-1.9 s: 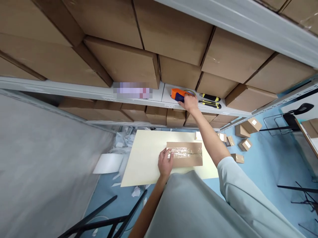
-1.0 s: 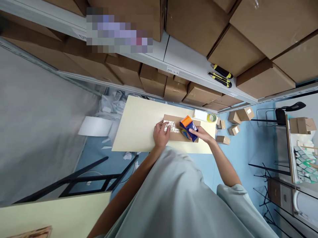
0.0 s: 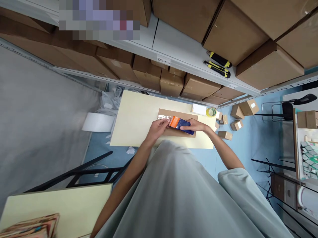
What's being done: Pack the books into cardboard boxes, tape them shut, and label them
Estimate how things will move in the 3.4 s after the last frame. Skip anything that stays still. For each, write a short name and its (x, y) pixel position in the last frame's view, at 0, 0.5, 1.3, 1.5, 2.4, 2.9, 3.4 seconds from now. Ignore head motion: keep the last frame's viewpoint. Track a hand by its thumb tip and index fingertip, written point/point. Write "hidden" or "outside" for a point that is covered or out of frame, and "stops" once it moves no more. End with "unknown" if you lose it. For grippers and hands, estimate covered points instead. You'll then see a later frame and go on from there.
orange and blue tape dispenser: (181, 125) (182, 126) (185, 126) (180, 126) (170, 122) stops
left hand: (172, 119)/(171, 122) (170, 121)/(171, 121) (159, 118)/(159, 119) (155, 118)/(156, 119) (150, 120)/(151, 121) (158, 121)/(157, 122) (157, 122)/(155, 118)
right hand: (180, 131)/(185, 130) (180, 132)/(186, 131) (182, 133)/(191, 133) (177, 133)/(188, 133) (160, 129)/(174, 128) stops

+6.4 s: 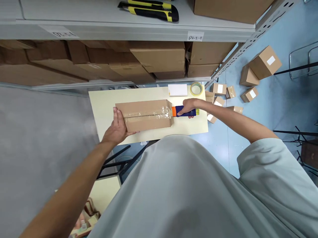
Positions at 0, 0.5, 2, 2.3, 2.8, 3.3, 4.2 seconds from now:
orange and blue tape dispenser: (185, 111) (190, 108) outside outside stops
taped cardboard box: (144, 115) (140, 116) (130, 121) (126, 120) (136, 115) (139, 116) (136, 118)
left hand: (142, 130)/(117, 111) (142, 130)/(118, 111) (140, 132)/(122, 111) (139, 132)/(118, 110) (138, 129)/(118, 110) (143, 114)/(117, 109) (129, 113)/(126, 113)
right hand: (178, 116)/(186, 115) (187, 113)/(189, 110) (19, 3)/outside (125, 129)/(126, 114) (164, 122)/(167, 109) (157, 114)/(170, 101) (162, 109)/(172, 99)

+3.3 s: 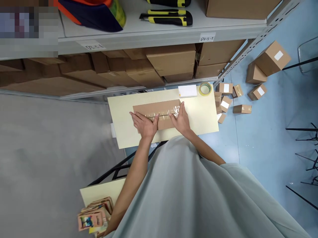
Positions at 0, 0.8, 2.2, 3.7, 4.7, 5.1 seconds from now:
taped cardboard box: (157, 115) (159, 116) (153, 133) stops
left hand: (157, 114)/(134, 111) (145, 114)/(142, 114) (135, 132)/(134, 127) (142, 142)/(142, 128) (146, 138)/(150, 129) (145, 138)/(150, 128)
right hand: (171, 114)/(182, 101) (175, 109)/(183, 99) (170, 125)/(177, 120) (158, 136)/(158, 124) (153, 134)/(150, 129) (153, 135)/(149, 126)

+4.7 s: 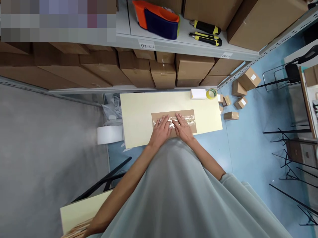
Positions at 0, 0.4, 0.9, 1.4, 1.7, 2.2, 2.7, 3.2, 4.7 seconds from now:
left hand: (172, 127)/(173, 121) (170, 128)/(173, 120) (170, 128)/(172, 121) (170, 128)/(173, 120) (170, 129)/(173, 120) (170, 128)/(172, 120) (168, 131)/(172, 123) (172, 139)/(173, 126) (164, 139)/(150, 125)
right hand: (175, 126)/(171, 121) (175, 126)/(171, 119) (175, 126)/(171, 120) (174, 128)/(171, 119) (172, 126)/(170, 119) (173, 128)/(170, 120) (176, 131)/(173, 125) (180, 135)/(178, 126) (187, 133)/(195, 120)

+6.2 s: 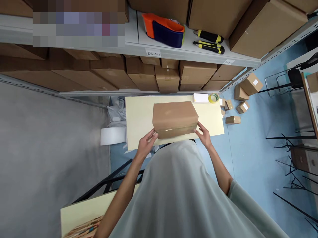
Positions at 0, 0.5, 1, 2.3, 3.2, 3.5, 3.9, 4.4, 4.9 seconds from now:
left hand: (157, 133)/(157, 128) (156, 122)/(155, 117) (155, 130)/(159, 127) (166, 124)/(163, 119) (192, 103)/(194, 101) (190, 101)/(193, 101) (190, 101)/(193, 100) (190, 101)/(192, 99) (195, 100)/(196, 96)
right hand: (194, 129)/(196, 121) (194, 119)/(195, 113) (190, 127)/(191, 122) (199, 118)/(198, 116) (194, 102)/(193, 101) (195, 101)/(192, 101) (196, 100)/(193, 101) (196, 100)/(193, 101) (206, 93)/(205, 95)

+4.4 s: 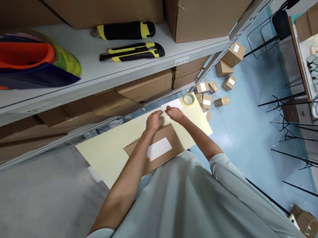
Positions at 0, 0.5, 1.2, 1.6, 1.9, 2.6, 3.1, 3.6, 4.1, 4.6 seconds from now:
white label sheet: (172, 106) (174, 103) (187, 102) (195, 104) (202, 110) (166, 149) (152, 165) (156, 176) (156, 179) (160, 177)
left hand: (162, 117)/(164, 111) (167, 114)/(167, 108) (176, 111)/(180, 103) (177, 112)/(180, 103) (180, 113)/(180, 106) (163, 161)/(162, 156) (144, 179)/(147, 165) (125, 214)/(126, 185) (132, 217)/(133, 186) (134, 216)/(134, 183)
right hand: (169, 113)/(167, 113) (178, 100)/(178, 102) (195, 104)/(194, 107) (201, 106)/(200, 109) (206, 111)/(203, 115) (175, 161)/(172, 155) (158, 179)/(164, 167) (152, 187)/(157, 171) (153, 192)/(155, 174) (156, 189)/(159, 170)

